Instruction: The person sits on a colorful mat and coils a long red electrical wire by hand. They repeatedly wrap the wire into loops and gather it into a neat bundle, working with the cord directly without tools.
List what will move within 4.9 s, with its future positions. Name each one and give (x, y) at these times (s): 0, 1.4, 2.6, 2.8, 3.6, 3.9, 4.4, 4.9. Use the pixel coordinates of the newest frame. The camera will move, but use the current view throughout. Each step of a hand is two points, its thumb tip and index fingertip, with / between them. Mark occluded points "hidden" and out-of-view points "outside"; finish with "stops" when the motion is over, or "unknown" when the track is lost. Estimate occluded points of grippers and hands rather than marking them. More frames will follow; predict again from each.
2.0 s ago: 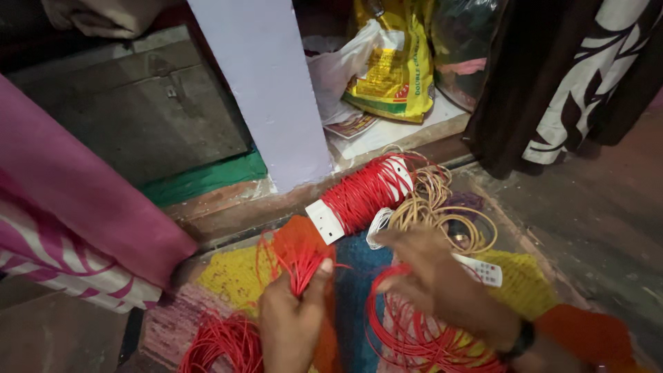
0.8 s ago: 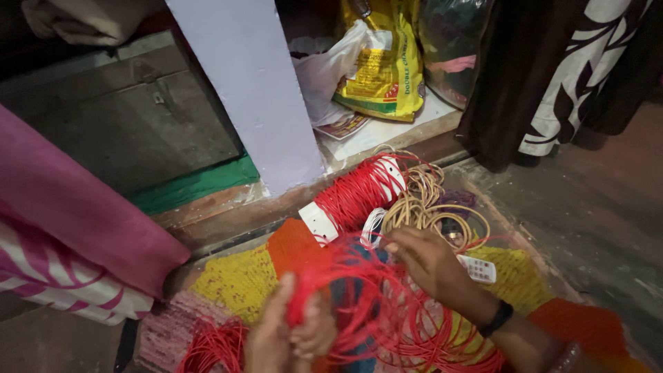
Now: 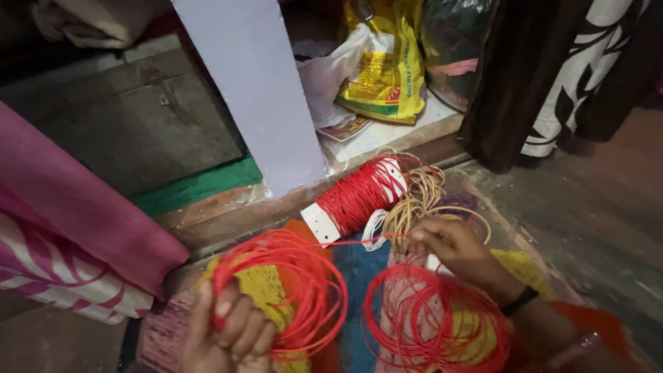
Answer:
red wire coil: (280, 290) (324, 273) (174, 300) (195, 292) (363, 293) (304, 292) (221, 274) (290, 265)
left hand: (202, 286)/(219, 312) (365, 280)/(351, 279) (186, 287)/(185, 281) (222, 276)/(218, 275) (371, 307)/(373, 300) (242, 312)/(263, 322) (139, 310)/(171, 307) (312, 268)/(334, 270)
right hand: (411, 235)/(403, 246) (379, 314)/(379, 287) (480, 208)/(482, 196) (485, 201)/(494, 176) (421, 225)/(418, 225) (410, 233)/(407, 226) (414, 224)/(410, 235) (364, 310)/(373, 304)

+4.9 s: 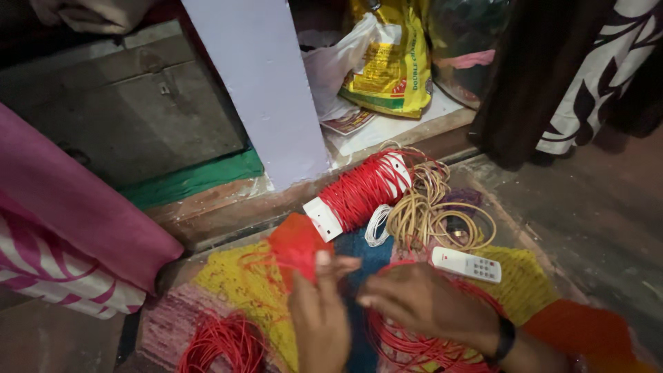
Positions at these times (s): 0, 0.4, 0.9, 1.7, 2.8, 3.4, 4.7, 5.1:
red wire coil: (295, 259) (340, 264) (371, 290) (200, 291) (333, 256) (378, 280) (291, 261) (357, 254)
left hand: (318, 263)/(340, 265) (364, 272)/(357, 276) (384, 294)/(389, 307) (140, 303)/(162, 304) (361, 261)/(368, 262) (396, 287)/(391, 282) (304, 258)/(325, 259) (381, 268)/(371, 274)
right hand: (369, 305)/(379, 300) (377, 294)/(383, 303) (398, 291)/(405, 292) (468, 195)/(482, 206) (387, 302)/(392, 298) (405, 267)/(409, 264) (383, 301)/(382, 293) (387, 308)/(389, 301)

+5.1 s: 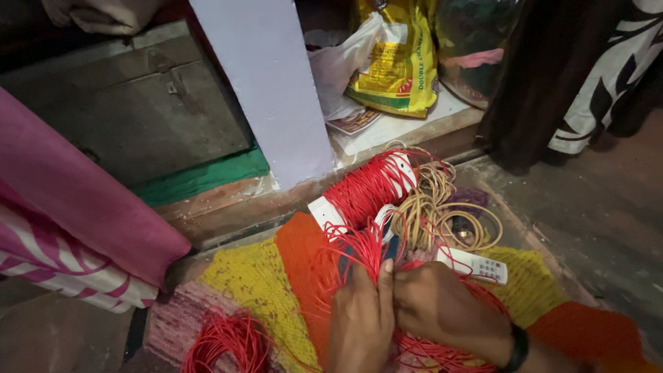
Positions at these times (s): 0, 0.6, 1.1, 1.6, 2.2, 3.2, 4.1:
red wire coil: (363, 254) (362, 278) (215, 281) (273, 272) (294, 264) (398, 306) (387, 272)
left hand: (387, 268)/(377, 274) (347, 276)/(357, 281) (182, 279)/(210, 281) (283, 256)/(309, 269) (309, 256)/(322, 282) (420, 326)/(416, 323) (352, 256)/(368, 263)
right hand: (392, 308)/(395, 301) (429, 226)/(433, 235) (466, 196)/(465, 192) (388, 284)/(384, 275) (398, 326)/(405, 319) (392, 322)/(383, 290) (414, 238)/(402, 240)

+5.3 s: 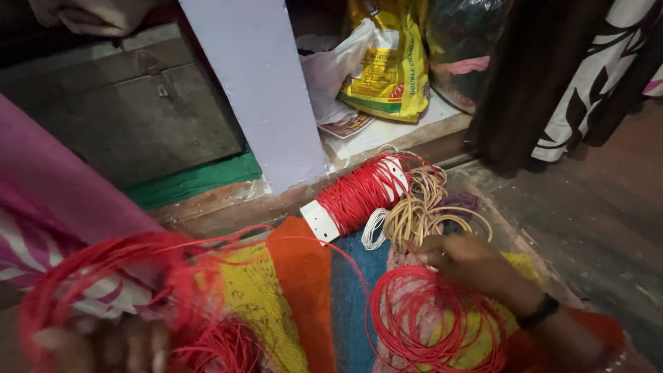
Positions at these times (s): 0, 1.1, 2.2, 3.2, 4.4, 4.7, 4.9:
red wire coil: (114, 290) (292, 260) (300, 272) (211, 277) (314, 287) (338, 274) (332, 273)
loose red wire loops: (435, 321) (416, 325) (387, 348) (425, 353) (423, 367) outside outside
left hand: (114, 297)/(136, 305) (297, 260)/(300, 255) (306, 268)/(308, 266) (199, 275)/(211, 275) (308, 271)/(309, 271) (349, 276)/(337, 267) (349, 276)/(337, 277)
right hand: (420, 258)/(420, 257) (391, 356)/(385, 329) (393, 336)/(379, 302) (443, 362)/(432, 344) (415, 292)/(408, 281) (411, 272)/(408, 235) (407, 284)/(402, 235)

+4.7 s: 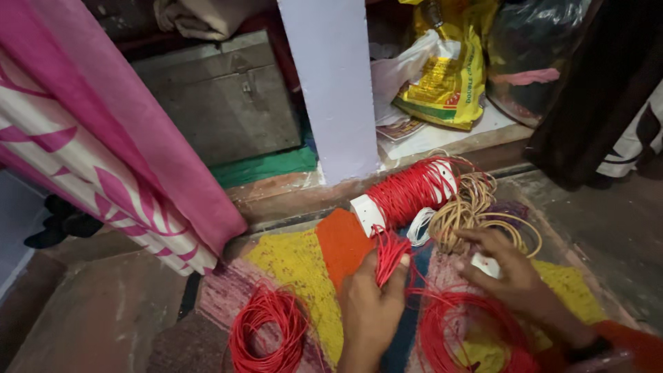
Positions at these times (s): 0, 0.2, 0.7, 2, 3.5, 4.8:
red wire coil: (391, 257) (391, 253) (449, 290) (465, 250) (518, 218) (416, 277)
loose red wire loops: (471, 332) (471, 332) (471, 332) (471, 332) (474, 320) (455, 359)
left hand: (402, 259)/(389, 252) (402, 259)/(389, 261) (459, 312)/(432, 303) (440, 274)/(422, 251) (416, 315)/(400, 283) (296, 340)/(282, 327)
right hand: (456, 269)/(455, 234) (453, 278)/(452, 231) (435, 309)/(425, 280) (471, 257)/(466, 267) (545, 218)/(525, 232) (425, 313)/(419, 281)

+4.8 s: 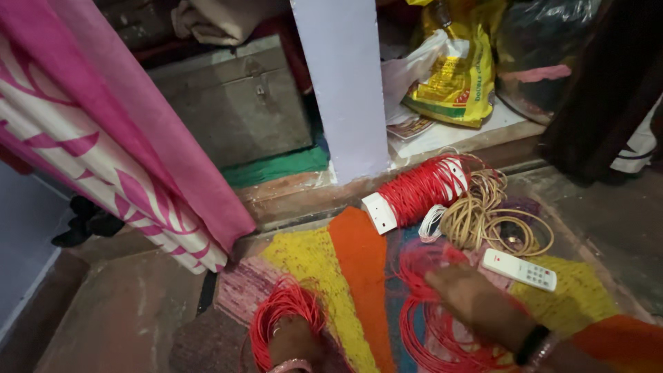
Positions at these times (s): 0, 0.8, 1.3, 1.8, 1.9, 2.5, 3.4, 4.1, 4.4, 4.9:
red wire coil: (430, 269) (439, 288) stops
thick red wire bundle: (285, 321) (297, 307) (305, 306) (347, 279) (354, 273) (348, 281) (307, 269) (305, 267) (335, 261) (379, 278)
left hand: (312, 338)/(298, 325) (321, 331)/(311, 319) (332, 328)/(317, 310) (401, 318)/(393, 289) (404, 312)/(398, 285) (330, 297)/(331, 306) (289, 268)/(295, 265) (325, 265)/(327, 267) (376, 280)/(373, 285) (414, 322)/(410, 295)
right hand: (438, 309)/(432, 278) (355, 359)/(356, 322) (334, 337)/(332, 328) (379, 273)/(377, 290) (389, 264)/(390, 285) (505, 195)/(484, 206) (394, 279)/(391, 249) (394, 306)/(400, 298) (384, 326)/(387, 311) (409, 281)/(416, 272)

